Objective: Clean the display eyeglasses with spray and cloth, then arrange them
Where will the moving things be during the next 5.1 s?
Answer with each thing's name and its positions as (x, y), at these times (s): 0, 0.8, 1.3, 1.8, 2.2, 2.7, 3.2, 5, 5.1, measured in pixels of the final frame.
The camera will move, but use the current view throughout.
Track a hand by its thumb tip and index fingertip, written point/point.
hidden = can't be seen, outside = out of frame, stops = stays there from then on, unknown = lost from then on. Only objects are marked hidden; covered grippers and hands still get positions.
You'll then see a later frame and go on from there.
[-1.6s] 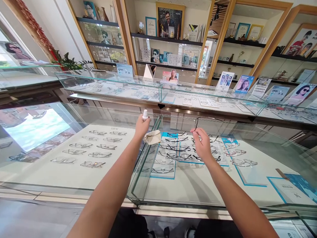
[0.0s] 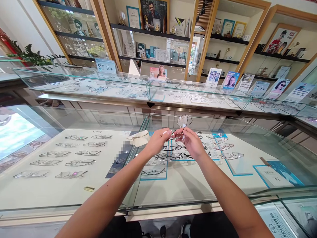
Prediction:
thin black-framed eyeglasses: (182, 128) (185, 127) (183, 128) (184, 128) (184, 128) (184, 128) (184, 128) (176, 132) (177, 132)
small white spray bottle: (168, 134) (131, 128) (116, 125) stops
beige cleaning cloth: (140, 138) (140, 138) (140, 138) (142, 139) (142, 139) (141, 137) (138, 131) (173, 128) (174, 128)
right hand: (183, 130)/(179, 134) (185, 129)/(181, 132) (184, 131)/(180, 133) (185, 130)/(182, 133) (184, 131)/(181, 133) (184, 131)/(180, 134) (184, 130)/(180, 133) (174, 137)/(173, 144) (175, 137)/(173, 144)

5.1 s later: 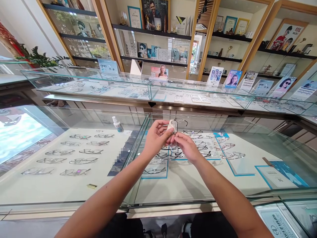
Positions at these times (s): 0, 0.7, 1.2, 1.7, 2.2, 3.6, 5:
left hand: (174, 129)/(168, 124) (173, 128)/(169, 126) (177, 132)/(174, 133) (173, 127)/(171, 136) stops

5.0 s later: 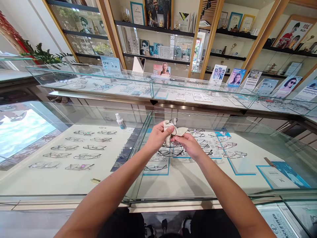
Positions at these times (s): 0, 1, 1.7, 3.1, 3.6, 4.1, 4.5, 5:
thin black-framed eyeglasses: (174, 132) (184, 124) stops
beige cleaning cloth: (173, 130) (179, 139) (177, 138) (178, 138) (181, 138) (180, 137) (177, 138) (180, 137)
left hand: (175, 127)/(173, 131) (180, 130)/(182, 139) (183, 133)/(184, 132) (179, 129)/(183, 134) (184, 139)/(188, 132) (184, 137)/(186, 131) (180, 129)/(182, 131) (182, 135)/(184, 133)
right hand: (174, 137)/(172, 140) (185, 128)/(182, 130) (182, 130)/(180, 131) (183, 130)/(182, 131) (186, 127)/(186, 130) (184, 128)/(183, 130) (182, 130)/(181, 132) (186, 127)/(185, 129)

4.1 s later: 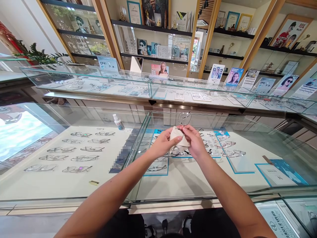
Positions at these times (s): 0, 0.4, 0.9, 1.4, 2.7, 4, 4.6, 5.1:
thin black-framed eyeglasses: (183, 124) (182, 127) (183, 125) (182, 125) (183, 126) (193, 122) (199, 122) (195, 122)
beige cleaning cloth: (178, 138) (176, 138) (179, 137) (176, 138) (177, 139) (184, 128) (185, 135) (149, 125)
left hand: (183, 137)/(184, 131) (178, 129)/(181, 131) (181, 135)/(183, 133) (177, 128)/(178, 135) (182, 135)/(180, 136) (185, 143)/(192, 139) (183, 140)/(181, 145) (150, 118)/(148, 122)
right hand: (183, 128)/(182, 130) (180, 130)/(180, 132) (184, 127)/(183, 129) (181, 129)/(180, 131) (181, 129)/(181, 132) (191, 124)/(191, 127) (199, 120)/(198, 123) (196, 123)/(196, 126)

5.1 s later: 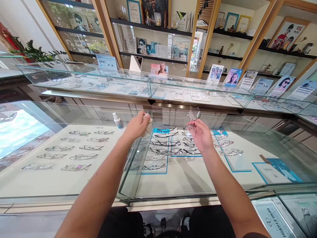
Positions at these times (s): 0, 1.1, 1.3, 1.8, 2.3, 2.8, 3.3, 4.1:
thin black-framed eyeglasses: (194, 120) (176, 129) (173, 127) (179, 85) (176, 90) (177, 88) stops
left hand: (149, 116)/(147, 121) (177, 137)/(173, 119) (176, 133)/(167, 117) (174, 93)/(152, 74) (172, 98)/(151, 82) (172, 97)/(154, 80) (169, 95)/(154, 77) (168, 94)/(153, 84)
right hand: (194, 122)/(195, 125) (181, 133)/(182, 138) (186, 126)/(183, 129) (203, 100)/(210, 80) (186, 102)/(200, 88) (186, 99)/(201, 89) (187, 98)/(200, 89) (189, 98)/(199, 89)

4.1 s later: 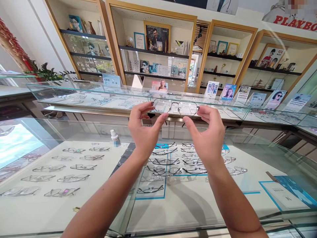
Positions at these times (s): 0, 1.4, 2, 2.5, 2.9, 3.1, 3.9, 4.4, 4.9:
left hand: (166, 113)/(152, 104) (169, 116)/(153, 103) (169, 115)/(149, 103) (166, 115)/(146, 102) (168, 116)/(146, 102) (169, 118)/(146, 103) (169, 116)/(150, 101) (169, 117)/(148, 103) (171, 119)/(147, 105)
right hand: (187, 118)/(197, 109) (184, 120)/(198, 112) (184, 120)/(196, 110) (194, 113)/(195, 110) (200, 111)/(198, 109) (200, 111)/(199, 109) (197, 113)/(197, 110) (195, 111)/(194, 108) (196, 110)/(194, 110)

